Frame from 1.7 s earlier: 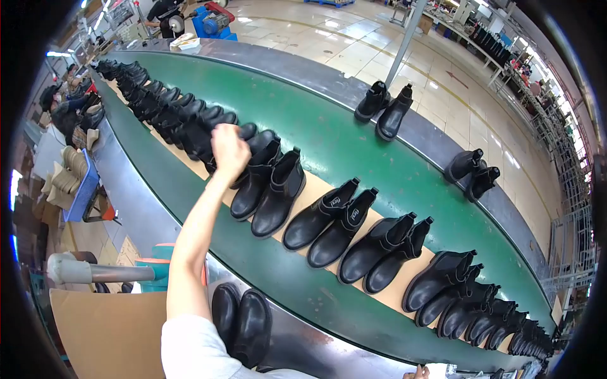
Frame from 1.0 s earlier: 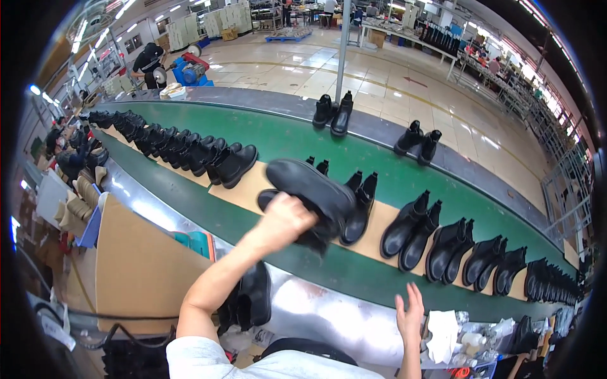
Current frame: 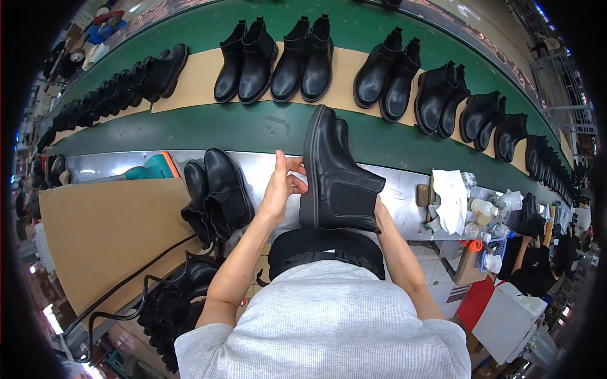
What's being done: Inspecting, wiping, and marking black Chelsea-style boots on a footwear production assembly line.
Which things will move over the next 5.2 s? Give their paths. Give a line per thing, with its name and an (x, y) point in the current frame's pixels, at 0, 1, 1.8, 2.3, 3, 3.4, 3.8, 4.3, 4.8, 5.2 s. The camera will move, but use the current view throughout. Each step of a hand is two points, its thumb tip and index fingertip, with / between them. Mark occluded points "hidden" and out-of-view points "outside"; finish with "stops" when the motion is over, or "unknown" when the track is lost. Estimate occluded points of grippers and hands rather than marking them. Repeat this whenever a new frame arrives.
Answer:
black Chelsea boot (first pair, left foot): (340, 180) (294, 153) (299, 177) (316, 155) (317, 128) (303, 161) stops
black Chelsea boot (first pair, right foot): (342, 140) (340, 156) (371, 172) (365, 153) (354, 129) (344, 155) (332, 187) (346, 201) (339, 194) (343, 193)
small brown cleaning block: (422, 195) (422, 195) (422, 195) (422, 195) (422, 195) (422, 195) (422, 195) (422, 185) (356, 196) (359, 197)
left hand: (275, 153)/(305, 164) (276, 156)/(299, 146) (299, 166)/(315, 155) (300, 150)/(300, 136) (289, 138)/(302, 151) (278, 159)/(292, 162) (347, 180)/(308, 126) (355, 215)/(322, 139) (341, 212)/(303, 149) (344, 212)/(311, 145)
right hand: (362, 169)/(341, 175) (357, 161)/(355, 148) (381, 152)/(359, 156) (383, 141)/(367, 143) (374, 134)/(355, 144) (360, 165)/(350, 151) (351, 209)/(351, 172) (425, 188)/(429, 180) (349, 189)/(361, 177) (354, 188)/(364, 177)

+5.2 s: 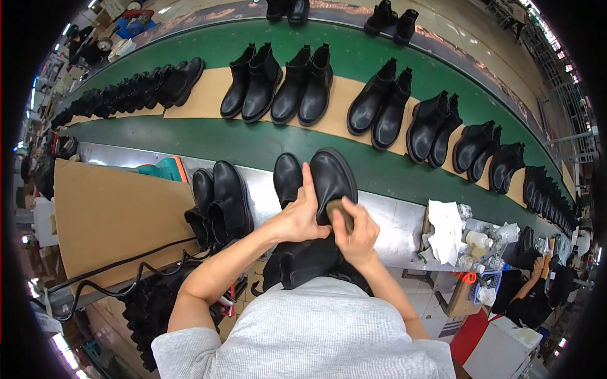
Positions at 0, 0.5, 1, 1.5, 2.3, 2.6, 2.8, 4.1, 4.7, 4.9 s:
black Chelsea boot (first pair, left foot): (286, 182) (286, 182) (286, 182) (294, 201) (300, 206) (305, 210) (297, 204) (325, 157) (310, 176) (304, 146)
black Chelsea boot (first pair, right foot): (326, 210) (326, 211) (327, 216) (361, 209) (385, 217) (387, 220) (378, 214) (355, 158) (335, 192) (335, 192)
small brown cleaning block: (339, 213) (335, 209) (392, 218) (422, 222) stops
left hand: (326, 229)/(300, 164) (327, 232)/(300, 166) (329, 188)/(309, 164) (309, 181)/(271, 151) (294, 171)/(310, 156) (296, 175)/(317, 159) (302, 171)/(295, 151) (304, 161)/(307, 172) (293, 174)/(310, 180) (286, 152)/(303, 162)
right hand: (336, 205)/(346, 195) (336, 207)/(344, 196) (393, 207)/(400, 195) (342, 203)/(369, 184) (391, 188)/(366, 179) (410, 185)/(378, 176) (375, 185)/(371, 184) (372, 166)/(361, 175) (352, 207)/(347, 201) (359, 210)/(357, 202)

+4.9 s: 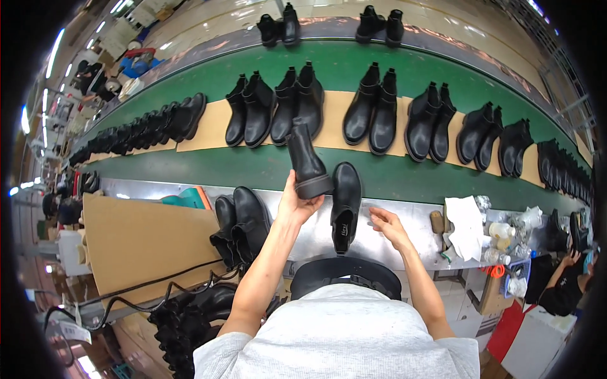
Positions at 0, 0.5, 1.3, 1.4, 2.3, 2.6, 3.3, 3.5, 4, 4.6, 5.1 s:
black Chelsea boot (first pair, left foot): (307, 163) (309, 151) (306, 168) (303, 168) (314, 205) (309, 196) (303, 180) (278, 148) (256, 146) (266, 121) (188, 93)
black Chelsea boot (first pair, right foot): (345, 204) (345, 204) (345, 204) (345, 204) (348, 204) (340, 207) (278, 188) (234, 176) (213, 176) (236, 153) (206, 105)
left hand: (292, 171)/(310, 178) (289, 162)/(311, 171) (289, 177)/(311, 179) (289, 177)/(314, 178) (300, 214)/(295, 210) (331, 227)/(315, 217) (283, 191)/(290, 181) (268, 169)/(274, 159) (245, 169)/(249, 159) (231, 143)/(232, 133) (187, 108)/(184, 106)
right hand: (371, 217)/(369, 210) (368, 222)/(367, 217) (320, 202)/(325, 187) (324, 194)/(322, 183) (353, 200)/(365, 198) (347, 211)/(354, 208) (337, 191)/(334, 171) (366, 188)/(364, 181) (320, 171)/(319, 162) (298, 139)/(303, 136) (441, 290)/(444, 293)

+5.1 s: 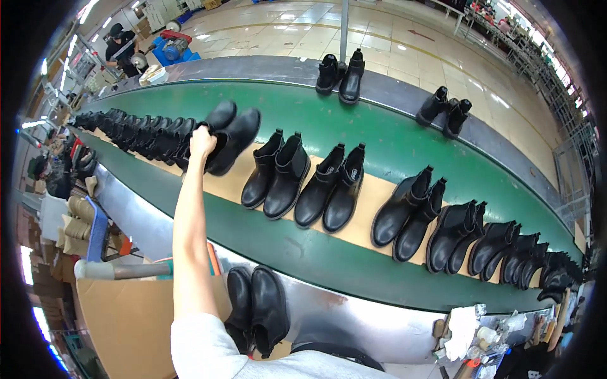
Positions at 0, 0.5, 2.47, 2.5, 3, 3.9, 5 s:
black Chelsea boot (first pair, left foot): (216, 121) (214, 154) stops
black Chelsea boot (first pair, right foot): (233, 142) (231, 159) stops
black Chelsea boot (second pair, left foot): (262, 171) (257, 150) (374, 302) (375, 303) (362, 323) (366, 340) (388, 314)
black Chelsea boot (second pair, right foot): (286, 176) (286, 175) (369, 316) (370, 316) (396, 307) (404, 308) (396, 305)
left hand: (211, 141)/(208, 135) (282, 148)/(278, 147) (369, 322)/(384, 323) (371, 325)/(388, 325) (336, 295)/(349, 295) (348, 319)/(347, 284) (343, 298)/(361, 302)
right hand: (421, 371)/(423, 374) (423, 361)/(426, 361) (424, 317)/(405, 304) (422, 319)/(405, 305) (414, 317)/(403, 306) (420, 309)/(422, 300) (411, 316)/(399, 309)

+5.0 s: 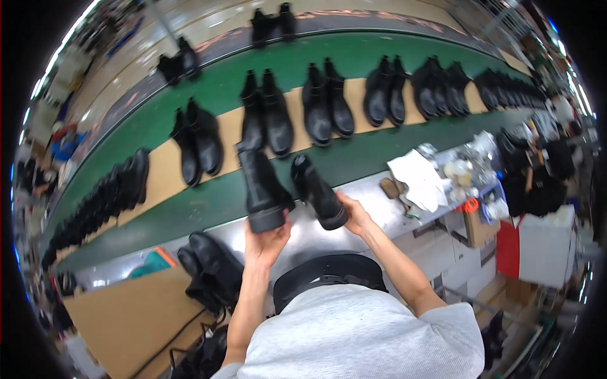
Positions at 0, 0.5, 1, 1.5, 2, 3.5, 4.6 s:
black Chelsea boot (second pair, left foot): (264, 188) (264, 206) (281, 196) (294, 196) (297, 197) (298, 195) (302, 194)
black Chelsea boot (second pair, right foot): (319, 193) (330, 237) stops
white wiping cloth: (418, 179) (418, 179) (425, 194) (448, 211) (445, 223) (334, 222) (341, 220)
clear plastic bottle: (461, 194) (461, 194) (461, 194) (464, 197) (479, 208) (443, 196) (443, 196)
left hand: (252, 212)/(274, 207) (262, 236)/(240, 216) (283, 226)/(253, 202) (292, 224)/(262, 203) (285, 224)/(265, 205) (283, 216)/(286, 209) (287, 212)/(290, 206)
right hand: (338, 193)/(325, 195) (435, 182)/(441, 175) (440, 195)/(439, 187) (471, 196)/(469, 194) (450, 218)/(465, 212) (316, 210)/(308, 191) (318, 205)/(310, 187)

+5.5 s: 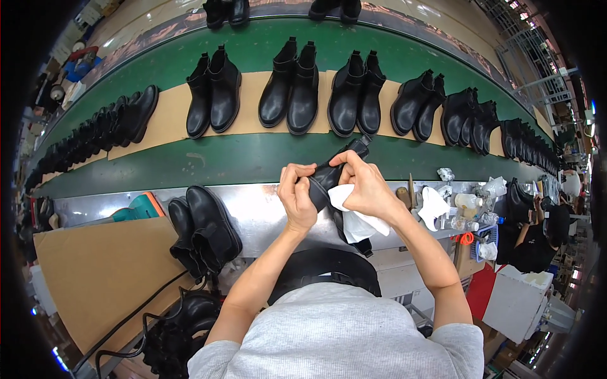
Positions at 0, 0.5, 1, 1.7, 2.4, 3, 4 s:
white wiping cloth: (358, 214) (363, 201) (384, 204) (380, 202) (374, 204) (376, 206) (356, 199)
left hand: (304, 180)/(310, 176) (310, 163)/(318, 161) (326, 164)/(331, 165) (330, 170)/(333, 169) (321, 169)/(329, 167) (323, 168)/(330, 168) (305, 159)/(315, 156)
right hand: (340, 193)/(338, 168) (346, 174)/(345, 158) (361, 174)/(361, 165) (354, 172)/(363, 166) (354, 175)/(355, 166) (360, 176)/(355, 165) (342, 182)/(337, 158)

